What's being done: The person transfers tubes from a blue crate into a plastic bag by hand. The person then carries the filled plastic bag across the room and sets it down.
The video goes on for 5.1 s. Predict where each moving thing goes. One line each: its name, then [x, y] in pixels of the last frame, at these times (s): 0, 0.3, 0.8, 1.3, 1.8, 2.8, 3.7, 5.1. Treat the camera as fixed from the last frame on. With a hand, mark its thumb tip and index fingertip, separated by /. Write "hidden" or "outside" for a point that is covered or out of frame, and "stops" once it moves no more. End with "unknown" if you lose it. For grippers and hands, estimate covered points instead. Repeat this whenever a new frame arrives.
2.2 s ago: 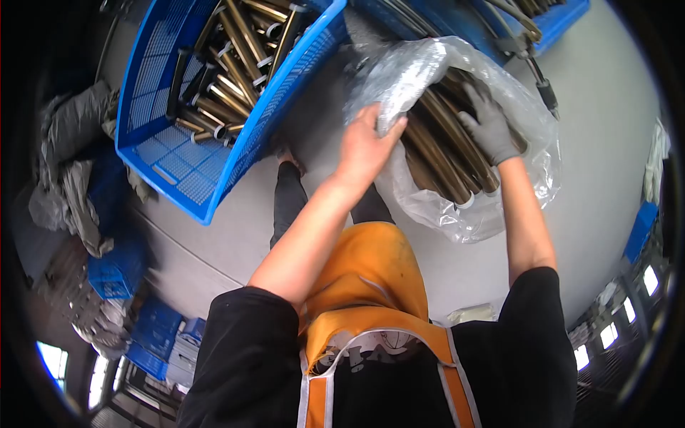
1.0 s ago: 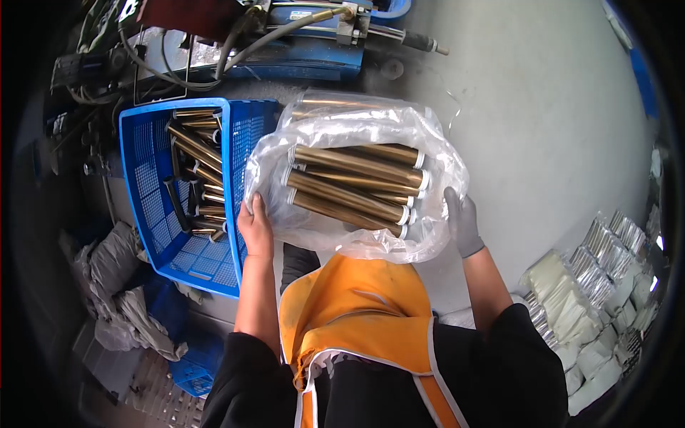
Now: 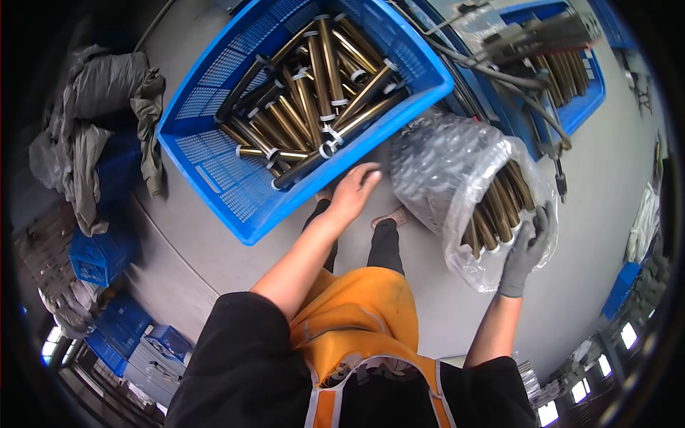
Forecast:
clear plastic bag: [473, 198] [445, 165] stops
bunch of bronze tubes with white ends: [334, 64] [334, 64] [321, 72] [330, 70] [324, 74] [326, 76] [296, 75] [500, 237]
left hand: [378, 175]/[375, 166] [270, 150]/[271, 150] [295, 76]/[291, 81] [314, 99]/[300, 101] [313, 82]/[306, 85] [307, 78]/[311, 82] [280, 94]/[290, 92] [500, 260]/[499, 258]
right hand: [529, 222]/[543, 207] [356, 114]/[370, 101] [359, 77]/[369, 81] [336, 43]/[356, 26] [332, 50]/[349, 44] [318, 53]/[333, 54] [292, 60]/[300, 46] [537, 254]/[526, 228]

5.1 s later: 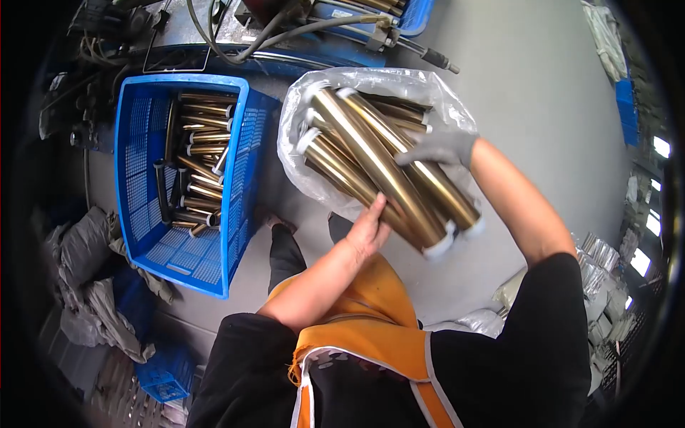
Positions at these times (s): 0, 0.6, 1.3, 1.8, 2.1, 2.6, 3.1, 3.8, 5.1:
clear plastic bag: [375, 139] [375, 139] [368, 135] [364, 140] [368, 141] [328, 153] [290, 179] stops
bunch of bronze tubes with white ends: [385, 166] [359, 141] [374, 148] [374, 148] [374, 148] [362, 152] [369, 161] hidden hidden
left hand: [380, 195]/[394, 188] [382, 166]/[370, 166] [294, 117]/[289, 113] [273, 122]/[256, 112] [286, 172]/[283, 170] [277, 166]/[269, 161] [217, 219]/[214, 213] [204, 226]/[213, 228] [175, 204]/[182, 205]
right hand: [399, 162]/[390, 141] [397, 150]/[385, 100] [446, 123]/[447, 119] [457, 120]/[454, 121] [484, 135]/[491, 132] [326, 179]/[307, 129] [310, 138]/[320, 105] [158, 186]/[151, 182] [178, 163]/[175, 148]

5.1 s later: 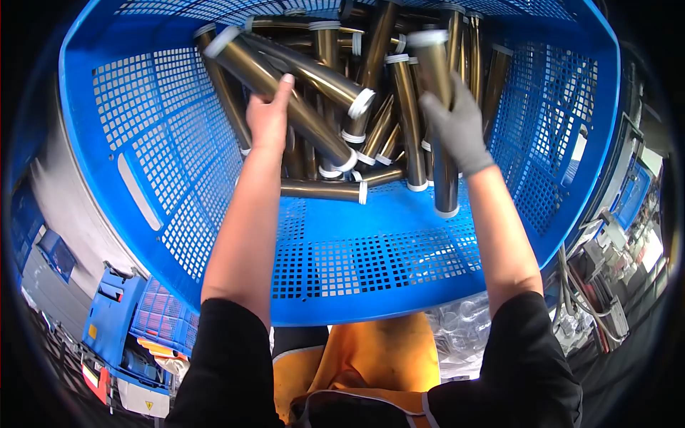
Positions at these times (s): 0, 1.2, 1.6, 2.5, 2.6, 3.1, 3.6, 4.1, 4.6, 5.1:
bunch of bronze tubes with white ends: [342, 96] [373, 104] [367, 99] [376, 98] [375, 102] [374, 106] [521, 268] [498, 421] [468, 394] [476, 365]
left hand: [288, 75]/[281, 81] [347, 105]/[321, 99] [343, 83]/[333, 83] [351, 88]/[351, 89] [356, 89]/[355, 90] [355, 91]/[360, 99] [453, 420]/[446, 303] outside [448, 418]/[447, 398] [462, 377]/[454, 369]
right hand: [425, 96]/[450, 73] [403, 115]/[413, 103] [411, 102]/[404, 89] [418, 96]/[406, 86] [414, 95]/[404, 82] [412, 101]/[393, 90] [547, 404]/[560, 291] outside [472, 418]/[474, 394] [477, 387]/[505, 370]

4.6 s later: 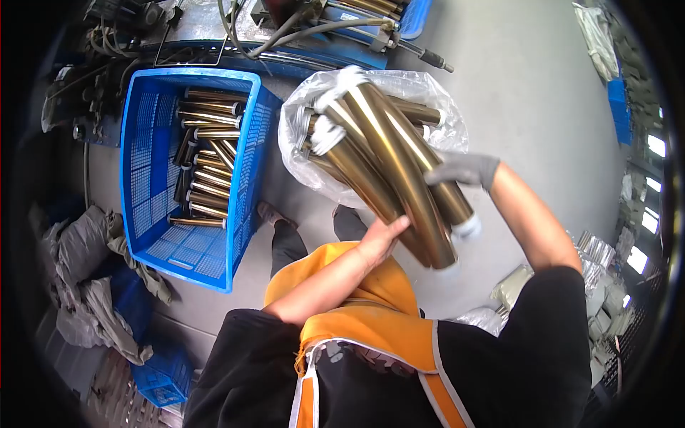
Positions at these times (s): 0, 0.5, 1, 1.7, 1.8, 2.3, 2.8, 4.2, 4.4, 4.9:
bunch of bronze tubes with white ends: [391, 169] [372, 142] [376, 141] [378, 139] [379, 137] [384, 141] [384, 141] [368, 136] [374, 131] [383, 136]
left hand: [406, 219]/[407, 199] [386, 164]/[388, 168] [374, 196]/[367, 196] [299, 95]/[299, 97] [283, 78]/[281, 75] [299, 78]/[286, 64] [342, 179]/[340, 176] [297, 162]/[293, 153] [298, 162]/[293, 152] [272, 190]/[269, 172]
right hand: [427, 183]/[408, 159] [404, 148]/[384, 100] [408, 139]/[400, 100] [419, 130]/[410, 99] [424, 127]/[414, 100] [450, 114]/[442, 114] [462, 125]/[460, 124] [385, 111]/[383, 81] [390, 80]/[403, 73] [386, 84]/[390, 69]

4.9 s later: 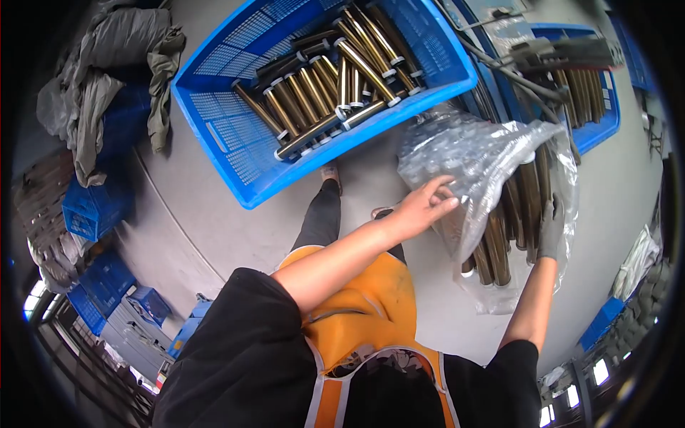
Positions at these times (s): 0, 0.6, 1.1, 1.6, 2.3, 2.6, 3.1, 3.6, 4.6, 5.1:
clear plastic bag: [492, 198] [453, 168] stops
bunch of bronze tubes with white ends: [505, 219] hidden hidden hidden hidden hidden hidden [554, 135] hidden hidden
bunch of bronze tubes with white ends: [369, 59] [369, 59] [360, 67] [343, 57] [356, 59] [358, 60] [350, 62] [308, 34] [532, 210] [533, 204]
left hand: [456, 206]/[452, 180] [278, 134]/[275, 129] [312, 144]/[303, 134] [303, 87]/[295, 87] [344, 52]/[342, 58] [343, 51]/[350, 57] [334, 60]/[344, 67] [262, 68]/[302, 65] [534, 234]/[515, 222] [525, 264]/[512, 259]
right hand: [549, 202]/[556, 193] [348, 86]/[350, 72] [357, 80]/[369, 68] [361, 36]/[370, 23] [355, 31]/[365, 25] [356, 39]/[361, 33] [354, 42]/[356, 46] [318, 36]/[357, 2] [551, 236]/[566, 193] [550, 219]/[568, 193]

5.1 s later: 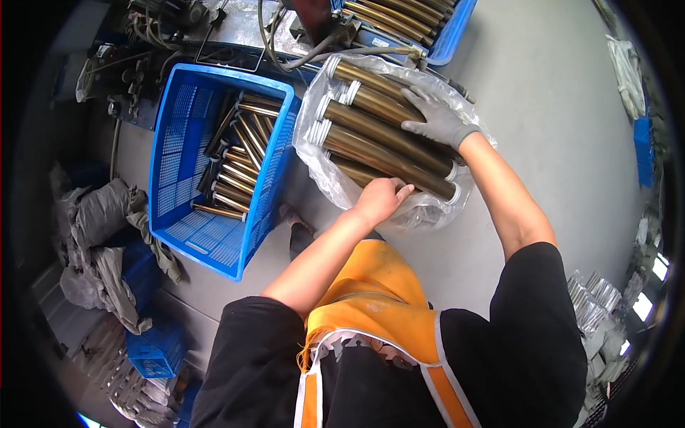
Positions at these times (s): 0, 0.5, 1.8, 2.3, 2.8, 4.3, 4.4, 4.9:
clear plastic bag: [391, 142] [394, 146] [402, 157] [377, 162] [377, 162] hidden hidden hidden
left hand: [411, 186]/[404, 190] [309, 103]/[304, 103] [300, 185]/[288, 163] [222, 241]/[220, 236] [225, 222]/[227, 225] [223, 210]/[232, 212] [226, 206]/[230, 215] [229, 203]/[234, 206]
right hand: [407, 127]/[409, 90] [487, 141]/[481, 137] [509, 222]/[513, 217] [225, 207]/[213, 191] [256, 176]/[255, 173] [240, 156]/[252, 145] [243, 157]/[255, 151] [243, 171]/[251, 160]

